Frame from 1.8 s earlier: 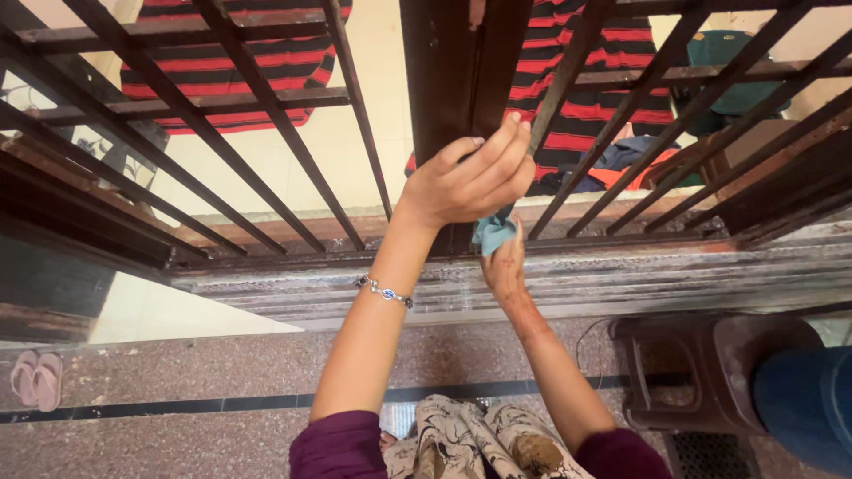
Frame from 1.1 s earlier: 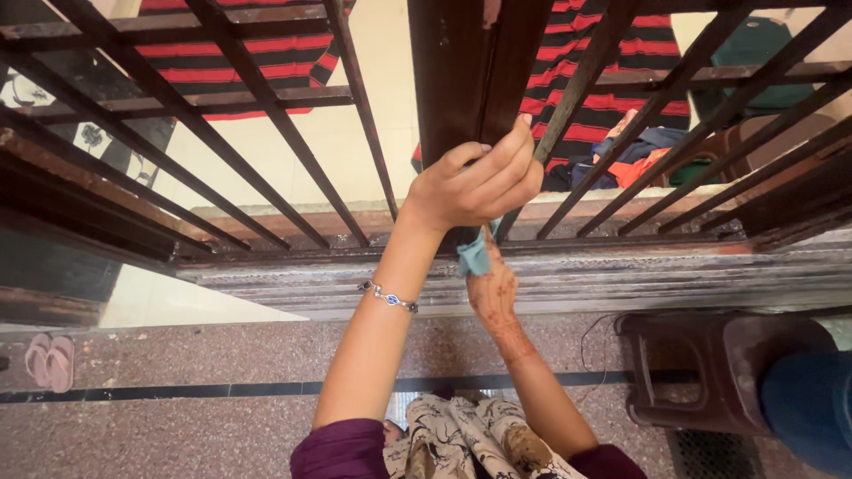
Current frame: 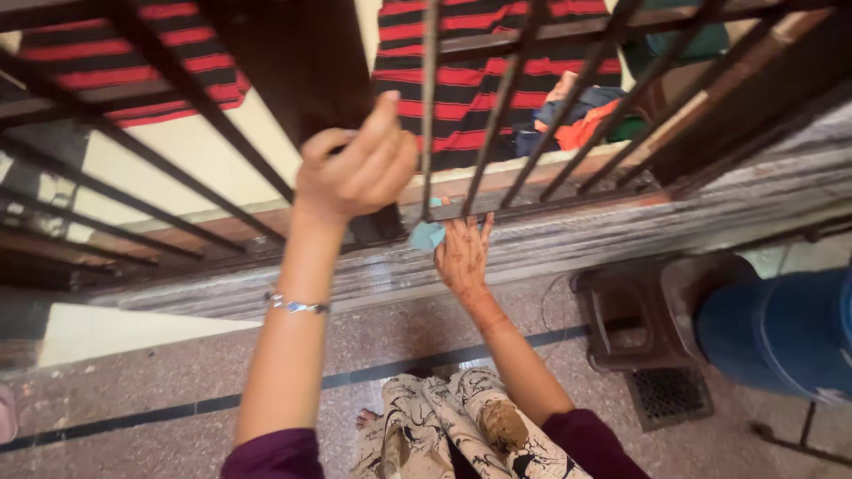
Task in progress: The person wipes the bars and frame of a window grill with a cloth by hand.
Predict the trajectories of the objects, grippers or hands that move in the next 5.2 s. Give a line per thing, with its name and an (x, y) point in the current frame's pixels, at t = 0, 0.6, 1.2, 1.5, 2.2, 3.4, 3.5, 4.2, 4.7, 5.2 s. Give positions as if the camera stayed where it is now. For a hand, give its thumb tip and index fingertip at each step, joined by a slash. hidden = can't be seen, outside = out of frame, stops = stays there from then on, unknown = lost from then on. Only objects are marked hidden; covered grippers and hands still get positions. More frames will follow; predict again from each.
light blue cloth: (427, 236) (585, 185) (455, 227) (444, 248) (359, 128) (375, 167) (381, 187) (381, 182) (360, 242) (235, 136)
left hand: (401, 135)/(399, 149) (399, 131)/(401, 136) (405, 148)/(400, 148) (442, 264)/(443, 228) (395, 138)/(391, 102) (404, 195)/(411, 167) (399, 211)/(414, 189) (401, 198)/(408, 172) (353, 262)/(378, 241) (254, 139)/(157, 110)
right hand: (442, 242)/(445, 211) (581, 201)/(610, 190) (440, 238)/(439, 220) (439, 255)/(452, 231) (428, 123)/(447, 97) (425, 126)/(449, 111) (427, 128)/(452, 109) (425, 129)/(455, 114) (428, 125)/(453, 111) (375, 138)/(454, 75)

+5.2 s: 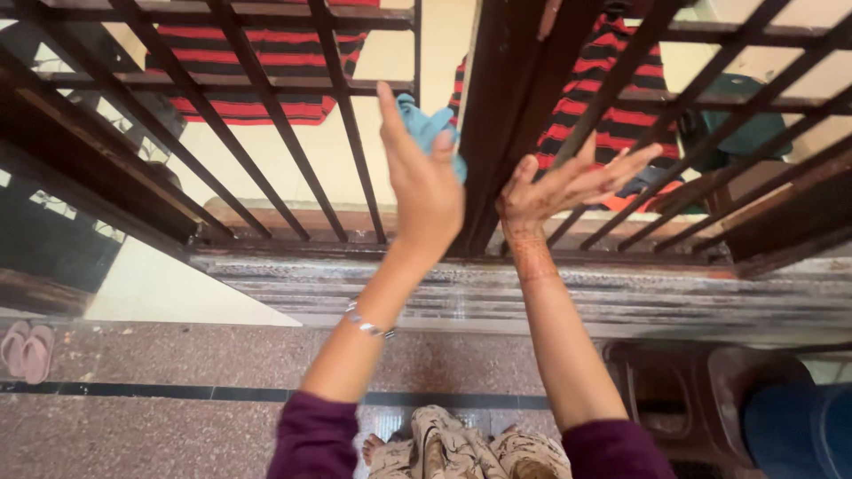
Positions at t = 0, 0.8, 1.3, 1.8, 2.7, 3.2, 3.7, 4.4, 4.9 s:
light blue cloth: (430, 133) (415, 126) (413, 202) (419, 180) (341, 139) (377, 218) (365, 193) (309, 230) (334, 207)
left hand: (440, 138)/(388, 103) (431, 108)/(415, 105) (427, 194)/(411, 178) (431, 172)/(420, 153) (368, 144)/(318, 120) (390, 210)/(370, 199) (381, 178)/(374, 176) (320, 236)/(297, 210) (340, 206)/(330, 198)
right hand: (529, 157)/(605, 120) (531, 163)/(598, 123) (530, 170)/(612, 152) (452, 166)/(513, 143) (456, 166)/(516, 140) (453, 174)/(508, 153) (400, 168)/(406, 143) (398, 168)/(398, 166) (401, 176)/(405, 175)

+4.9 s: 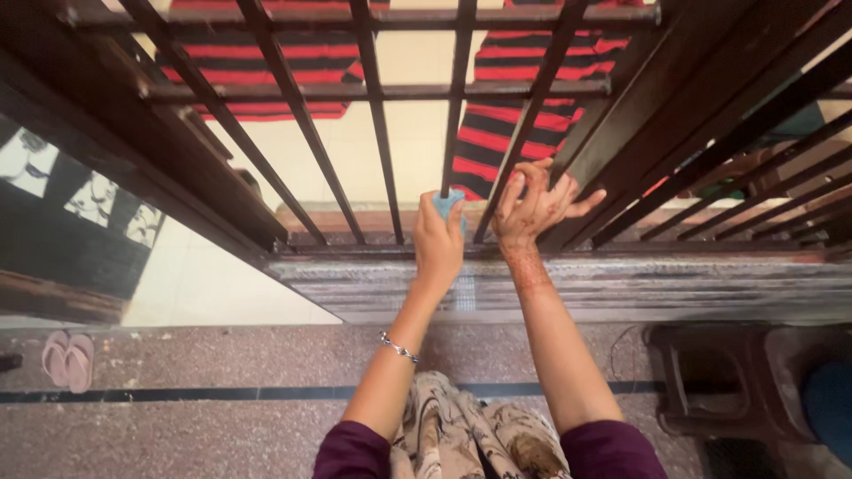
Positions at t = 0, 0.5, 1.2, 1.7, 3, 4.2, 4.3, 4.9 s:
light blue cloth: (449, 206) (456, 129) (428, 238) (387, 166) (388, 231) (337, 156) (349, 196) (229, 198)
left hand: (458, 205)/(443, 196) (470, 122)/(455, 120) (424, 250)/(407, 219) (397, 167)/(385, 153) (393, 237)/(381, 218) (339, 158)/(335, 144) (350, 194)/(343, 181) (258, 213)/(209, 175)
right hand: (523, 172)/(522, 170) (514, 174)/(515, 167) (512, 177)/(515, 166) (471, 167)/(518, 152) (488, 178)/(470, 163) (492, 189)/(474, 176) (491, 191)/(475, 176) (406, 162)/(472, 147)

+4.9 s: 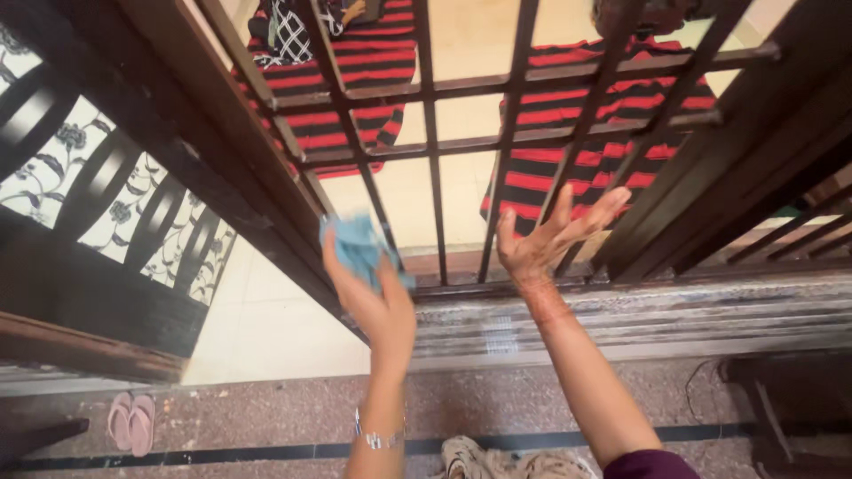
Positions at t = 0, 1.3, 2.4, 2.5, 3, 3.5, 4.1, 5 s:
light blue cloth: (358, 247) (398, 240) (347, 239) (352, 244) (323, 196) (368, 275) (271, 214) (282, 215)
left hand: (382, 260)/(342, 228) (399, 228)/(391, 218) (352, 246)/(326, 217) (356, 249)/(331, 224) (334, 202)/(303, 178) (373, 277)/(351, 259) (290, 231)/(223, 208) (295, 218)/(230, 202)
right hand: (507, 203)/(578, 184) (520, 200)/(571, 184) (515, 206)/(569, 188) (515, 207)/(570, 188) (515, 204)/(568, 187) (515, 203)/(573, 185) (556, 324)/(555, 314) (524, 350)/(529, 350)

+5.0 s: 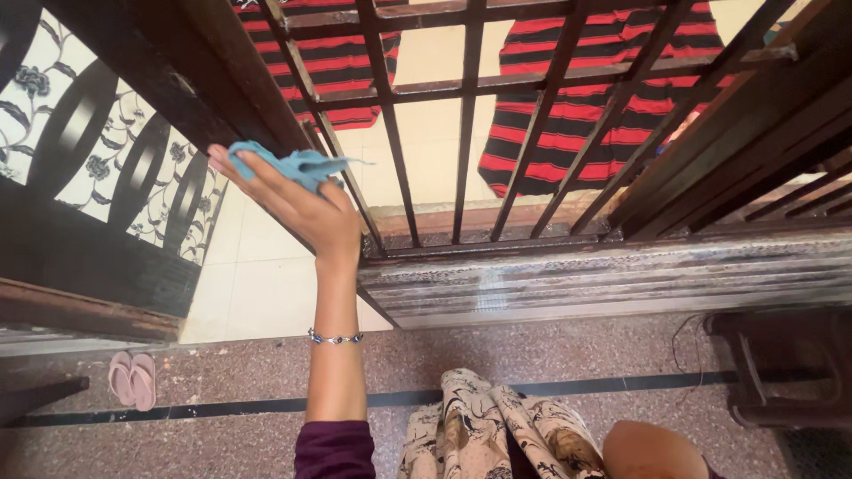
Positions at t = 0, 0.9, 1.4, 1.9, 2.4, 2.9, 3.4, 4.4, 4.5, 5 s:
light blue cloth: (293, 166) (377, 263) (428, 266) (461, 232) (456, 227) (592, 240) (415, 244) (374, 258) stops
left hand: (305, 171)/(237, 150) (406, 273)/(364, 260) (423, 279)/(409, 254) (472, 259)/(467, 263) (481, 248)/(462, 241) (585, 257)/(581, 238) (420, 269)/(408, 244) (370, 275)/(366, 246) (373, 281)/(366, 245) (382, 277)/(366, 251)
right hand: (552, 311)/(558, 311) (530, 155)/(544, 132) (531, 172)/(544, 158) (525, 170)/(540, 166) (519, 176)/(538, 177) (529, 167)/(539, 169) (530, 167)/(537, 172) (534, 171)/(546, 184) stops

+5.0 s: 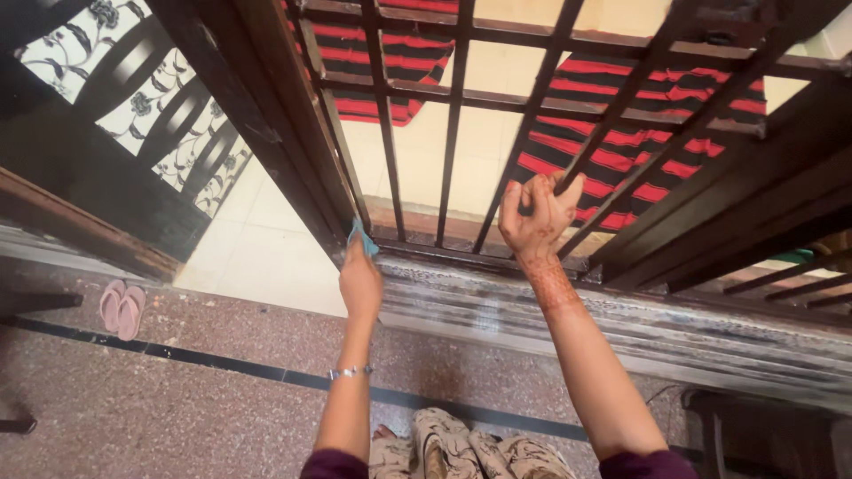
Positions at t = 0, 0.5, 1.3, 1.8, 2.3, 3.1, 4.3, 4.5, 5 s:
light blue cloth: (362, 238) (385, 232) (455, 249) (503, 278) (415, 234) (632, 318) (593, 306) (607, 336) (784, 202)
left hand: (366, 261)/(357, 234) (398, 248)/(391, 244) (473, 265)/(470, 267) (488, 286)/(488, 272) (438, 259)/(434, 260) (627, 318)/(627, 297) (644, 240)/(646, 230) (640, 238)/(642, 225) (633, 237)/(633, 226)
right hand: (517, 186)/(525, 205) (518, 189)/(527, 196) (519, 187)/(527, 204) (519, 185)/(526, 203) (515, 186)/(522, 203) (610, 329)/(639, 316) (580, 306)/(594, 295) (595, 344)/(608, 328) (735, 250)/(769, 212)

